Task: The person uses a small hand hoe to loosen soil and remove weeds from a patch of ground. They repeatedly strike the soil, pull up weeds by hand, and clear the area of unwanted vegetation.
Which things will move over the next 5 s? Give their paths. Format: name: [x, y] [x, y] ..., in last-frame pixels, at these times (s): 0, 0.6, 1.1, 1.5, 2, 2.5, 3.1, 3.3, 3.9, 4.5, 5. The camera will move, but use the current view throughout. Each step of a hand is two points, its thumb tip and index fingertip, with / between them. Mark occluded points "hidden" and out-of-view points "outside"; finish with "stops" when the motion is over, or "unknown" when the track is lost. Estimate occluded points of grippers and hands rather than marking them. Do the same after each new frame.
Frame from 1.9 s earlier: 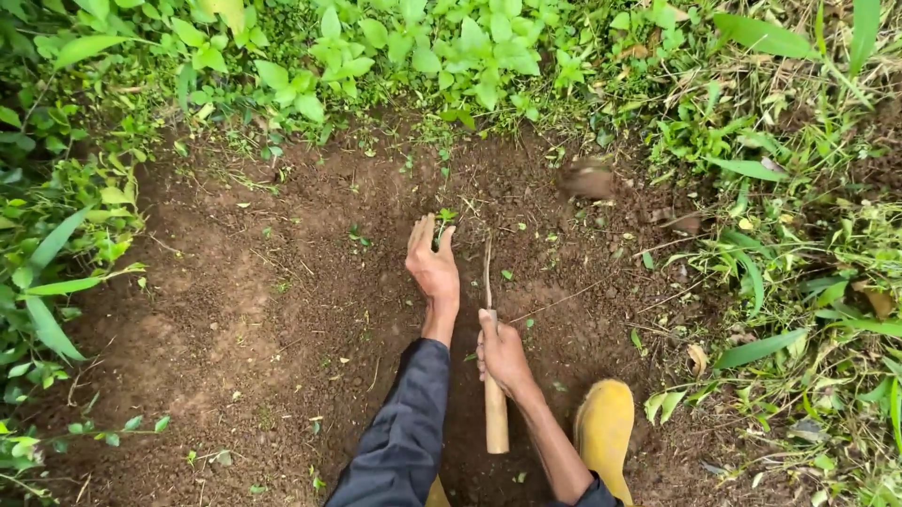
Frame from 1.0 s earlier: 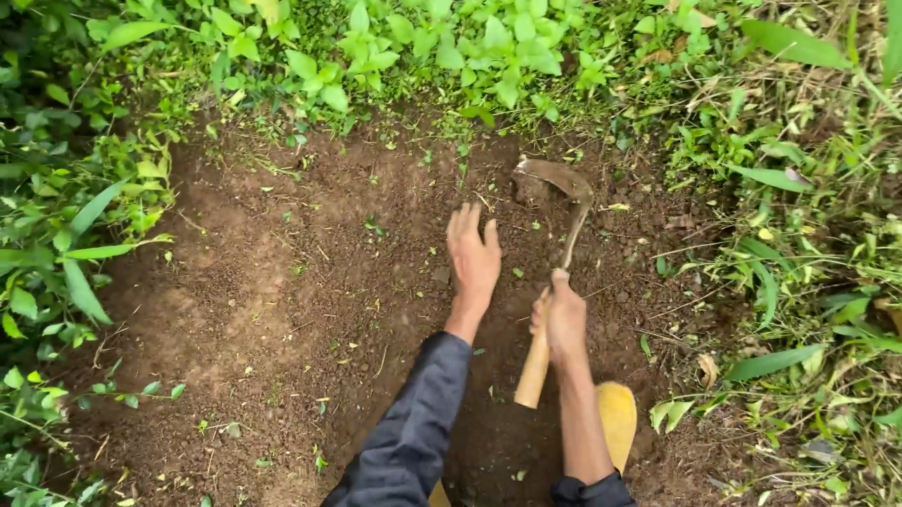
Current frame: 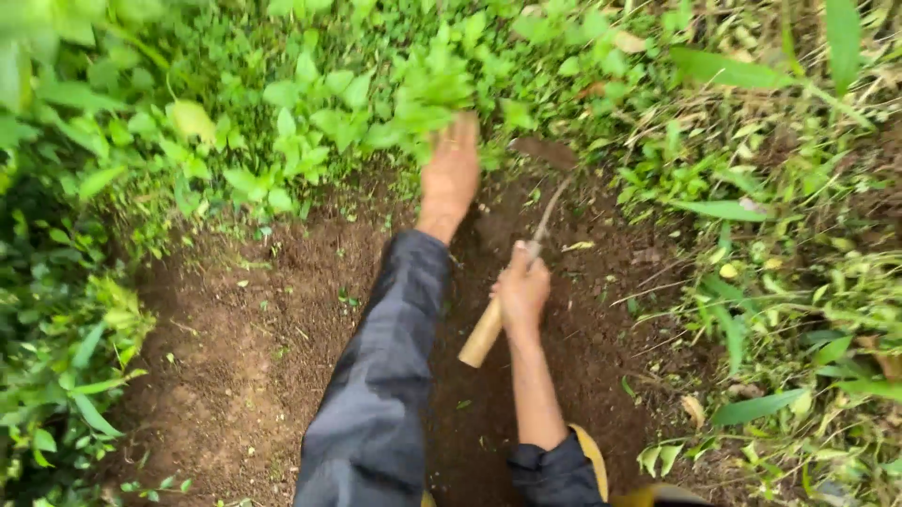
small hand hoe with wooden handle: [536, 242] [484, 241] [497, 236] [483, 240] [469, 254] [477, 243] [459, 250] [481, 241] [512, 249] [513, 264] [526, 263]
bunch of leafy green weeds: [434, 99] [455, 72] [460, 146] [471, 155] [473, 171] [470, 162] [462, 165] [471, 169] [485, 158] [498, 174] [497, 184]
left hand: [463, 149]/[473, 119] [497, 146]/[476, 109] [479, 173]/[441, 165] [464, 181]/[455, 185] [459, 192]/[458, 190] [456, 174]/[454, 187] [448, 182]/[451, 199] [453, 193]/[457, 209] [491, 163]/[448, 152] [478, 173]/[487, 182] [492, 196]/[487, 184]
right hand: [518, 248]/[507, 267] [471, 240]/[473, 258] [481, 232]/[483, 256] [467, 235]/[472, 260] [448, 244]/[454, 269] [460, 240]/[462, 264] [441, 247]/[446, 271] [466, 231]/[465, 258] [498, 244]/[499, 267] [491, 257]/[494, 279] [509, 261]/[511, 284]

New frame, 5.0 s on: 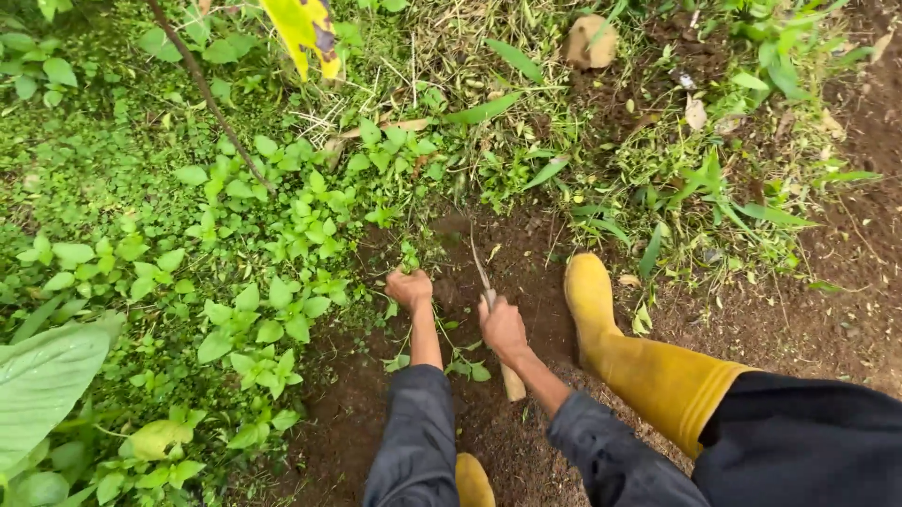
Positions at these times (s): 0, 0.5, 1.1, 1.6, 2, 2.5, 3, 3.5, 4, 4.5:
small hand hoe with wooden handle: [489, 293] [482, 311] [626, 183] [530, 264] [522, 250] [500, 309] [510, 357] [553, 290] [537, 298] [575, 302]
bunch of leafy green weeds: [409, 262] [415, 270] [628, 2] [582, 52] [582, 52] [582, 52] [582, 52] [582, 52] hidden hidden
small leafy weed sprig: hidden hidden hidden hidden [482, 361] [482, 361] [517, 324] [557, 283] [516, 266] [503, 266]
left hand: [419, 272]/[406, 268] [425, 280]/[410, 276] [692, 27]/[628, 1] [479, 207]/[475, 200] [463, 231]/[427, 227] [432, 275]/[431, 268] [460, 300]/[432, 308] [534, 199]/[505, 204] [459, 285]/[437, 281] [475, 281]/[454, 258]
right hand: [480, 302]/[491, 314] [471, 322]/[481, 336] [614, 184]/[619, 212] [519, 266]/[518, 294] [508, 254]/[511, 276] [490, 314]/[499, 336] [504, 365]/[508, 390] [547, 289]/[540, 314] [532, 306]/[536, 331] [570, 305]/[567, 329]

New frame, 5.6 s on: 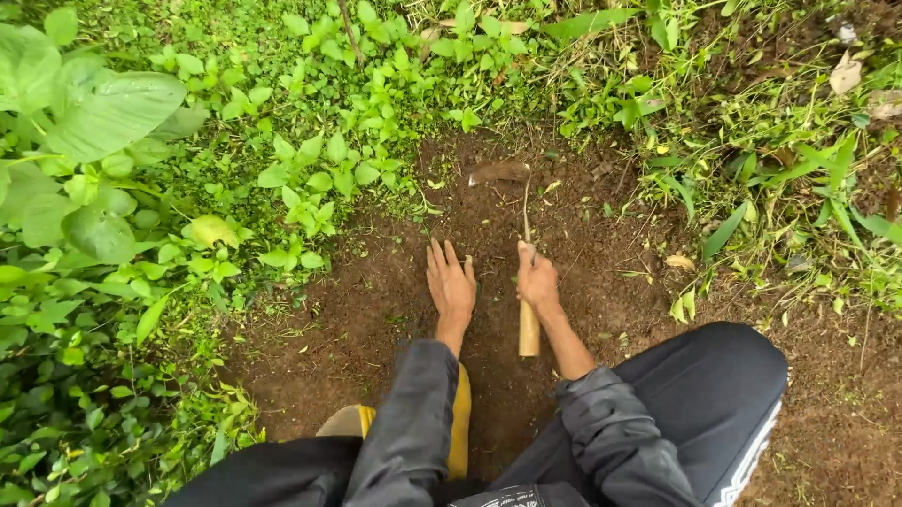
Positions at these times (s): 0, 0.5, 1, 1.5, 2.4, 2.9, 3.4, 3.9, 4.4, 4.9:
small hand hoe with wooden handle: [528, 244] [542, 316] [551, 294] [493, 239] [533, 276] [541, 288] [577, 326] [596, 308] [590, 329] [575, 347]
left hand: [466, 257]/[445, 243] [488, 287]/[477, 277] [434, 245]/[425, 230] [406, 276]/[405, 278] [465, 293]/[452, 279] [437, 309]/[409, 309] [477, 288]/[451, 279] [530, 288]/[492, 272] [538, 298]/[495, 280] [527, 278]/[494, 267]
right hand: [516, 248]/[514, 277] [537, 320]/[543, 347] [544, 296]/[543, 328] [488, 245]/[492, 269] [523, 281]/[536, 298] [535, 298]/[541, 308] [577, 333]/[588, 354] [594, 311]/[587, 341] [580, 334]/[597, 335] [569, 349]/[563, 378]

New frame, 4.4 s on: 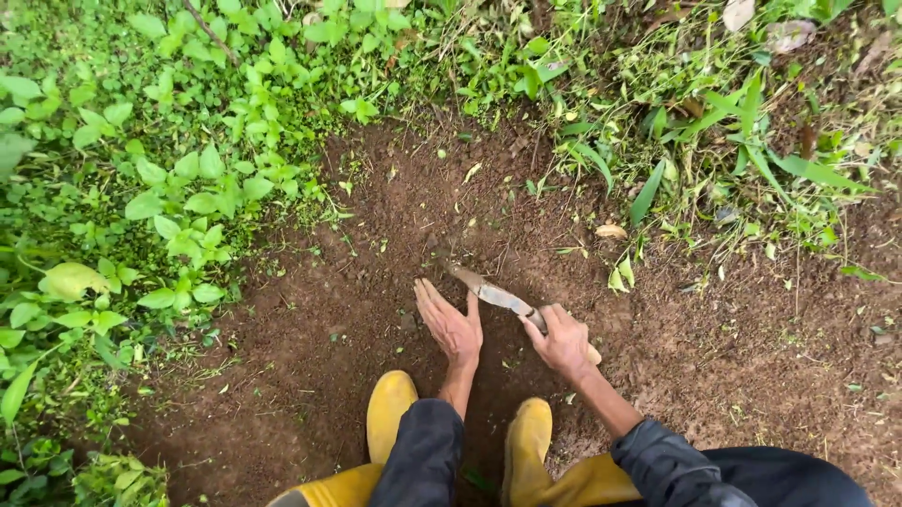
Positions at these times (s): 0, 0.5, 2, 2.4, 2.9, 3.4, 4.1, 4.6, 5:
small hand hoe with wooden handle: [531, 314] [519, 335] [495, 227] [474, 136] [392, 122] [378, 176] [180, 283] [210, 315] [192, 335]
left hand: [472, 291]/[423, 280] [456, 272]/[420, 265] [438, 223]/[418, 211] [368, 170]/[369, 162] [319, 194]/[316, 195] [312, 186]/[288, 171] [172, 375]/[171, 375] [135, 410]/[126, 411] [108, 474]/[74, 499]
right hand: [521, 321]/[539, 319] [512, 339]/[511, 369] [491, 234]/[504, 264] [466, 138]/[508, 160] [394, 135]/[436, 139] [386, 189]/[407, 181] [180, 284]/[233, 292] [212, 321]/[253, 323] [205, 340]/[233, 348]

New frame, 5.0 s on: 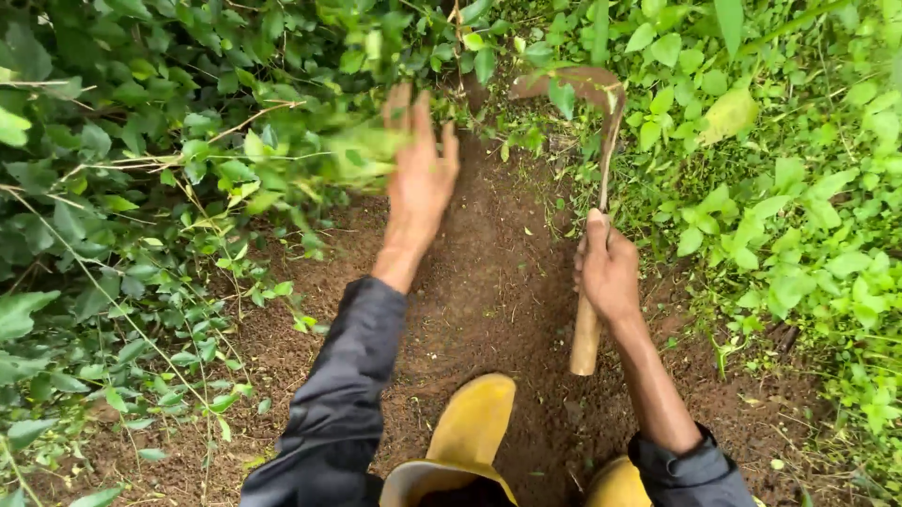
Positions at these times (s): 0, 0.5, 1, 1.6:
small hand hoe with wooden handle: [602, 211] [533, 162] [597, 189] [584, 254]
left hand: [448, 125]/[423, 90] [406, 127]/[400, 114] [461, 133]/[468, 116] [535, 164]/[524, 125]
right hand: [593, 225]/[580, 254] [526, 172]/[520, 203] [597, 193]/[586, 249] [579, 258]/[567, 291]

